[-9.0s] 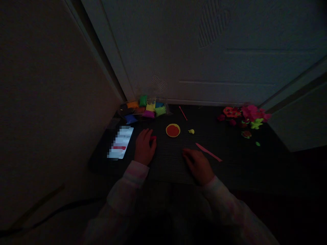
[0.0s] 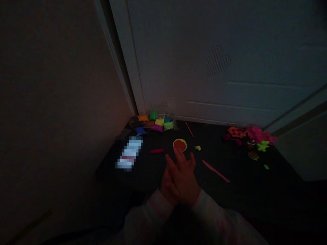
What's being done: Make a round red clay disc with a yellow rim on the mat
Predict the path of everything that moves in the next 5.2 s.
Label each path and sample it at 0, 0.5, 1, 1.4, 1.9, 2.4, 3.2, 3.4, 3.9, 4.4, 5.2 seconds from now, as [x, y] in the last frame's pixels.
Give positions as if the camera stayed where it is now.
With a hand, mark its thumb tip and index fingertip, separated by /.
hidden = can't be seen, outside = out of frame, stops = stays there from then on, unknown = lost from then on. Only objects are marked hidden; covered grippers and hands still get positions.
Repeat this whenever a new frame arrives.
small red clay piece: hidden hidden [186, 174] [183, 172] hidden hidden [180, 177] [179, 176] [179, 176] [178, 175] [180, 168]
left hand: [169, 161]/[178, 151] [169, 158]/[182, 154] [165, 158]/[169, 157] [160, 162]/[163, 160] stops
right hand: [165, 175]/[166, 153] [186, 181]/[183, 173] [187, 178]/[185, 174] [188, 192]/[182, 174] [189, 195]/[181, 176] [189, 194]/[180, 175] [189, 192]/[180, 173] [188, 193]/[179, 173] [187, 193]/[179, 173] [187, 191]/[179, 171] [186, 188]/[179, 168]

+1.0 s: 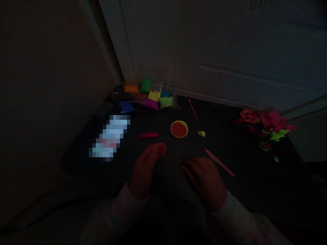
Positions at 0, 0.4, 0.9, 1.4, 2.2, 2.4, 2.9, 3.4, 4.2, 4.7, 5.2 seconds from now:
small red clay piece: [183, 165] [180, 162] hidden hidden [175, 168] [174, 167] [174, 167] [173, 166] [176, 157] [178, 152] [177, 151]
left hand: [158, 147]/[163, 145] [150, 152]/[155, 148] [152, 150]/[155, 147] [152, 150]/[155, 148] stops
right hand: [184, 171]/[182, 164] [184, 186]/[179, 165] [184, 190]/[176, 167] [184, 189]/[176, 166] [184, 187]/[175, 163] [183, 188]/[175, 164] [183, 187]/[175, 163] [182, 186]/[174, 162] [182, 182]/[175, 157] stops

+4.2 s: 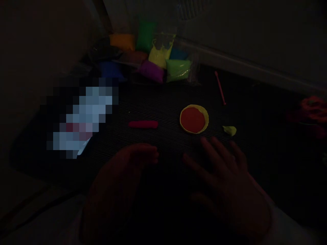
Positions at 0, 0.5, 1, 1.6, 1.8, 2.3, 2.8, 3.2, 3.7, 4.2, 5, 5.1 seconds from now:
small red clay piece: [182, 162] [186, 154] [185, 154] [183, 155] [182, 155] [182, 152] [181, 152] [178, 158] [178, 158] [178, 158] hidden hidden
left hand: [143, 154]/[148, 151] [140, 153]/[147, 150] [140, 155]/[148, 152] [142, 155]/[148, 151] [140, 154]/[147, 152] [139, 153]/[147, 151] [136, 154]/[144, 151] [145, 154]/[150, 147] [176, 173]/[176, 143] [160, 156]/[168, 141] [162, 164]/[169, 149] [162, 164]/[169, 149]
right hand: [186, 199]/[181, 162] [183, 200]/[179, 163] [184, 197]/[180, 160] [184, 197]/[179, 161] [183, 197]/[178, 161] [181, 194]/[177, 159] [180, 192]/[177, 156] unknown

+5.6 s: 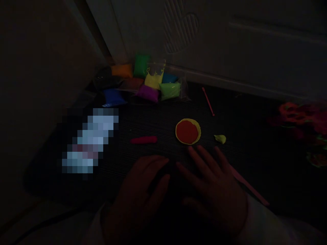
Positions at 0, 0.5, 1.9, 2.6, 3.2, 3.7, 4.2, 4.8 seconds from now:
left hand: [163, 177]/[168, 161] [163, 178]/[168, 162] [164, 179]/[168, 162] [164, 180]/[169, 163] [165, 179]/[169, 163] [158, 174]/[169, 162] [157, 173]/[169, 161] [159, 175]/[168, 159]
right hand: [182, 203]/[173, 171] [181, 204]/[173, 172] [183, 200]/[174, 170] [181, 204]/[173, 171] [180, 202]/[172, 171] [179, 204]/[170, 171] [177, 204]/[168, 171] [178, 194]/[169, 166]

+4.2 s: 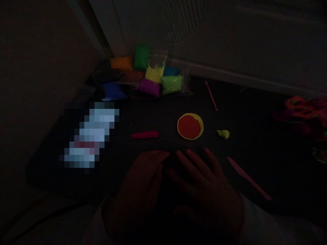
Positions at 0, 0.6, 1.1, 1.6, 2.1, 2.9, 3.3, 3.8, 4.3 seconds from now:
left hand: [159, 167]/[171, 155] [161, 169]/[170, 154] [163, 171]/[169, 154] [163, 171]/[169, 154] [163, 170]/[169, 154] [163, 170]/[169, 154] [162, 168]/[168, 153] [151, 165]/[154, 148] [149, 165]/[150, 147]
right hand: [179, 197]/[170, 165] [180, 188]/[171, 161] [180, 190]/[172, 162] [180, 190]/[171, 161] [178, 195]/[170, 163] [177, 195]/[169, 162] [176, 200]/[168, 164] [176, 197]/[168, 162] [175, 194]/[166, 162]

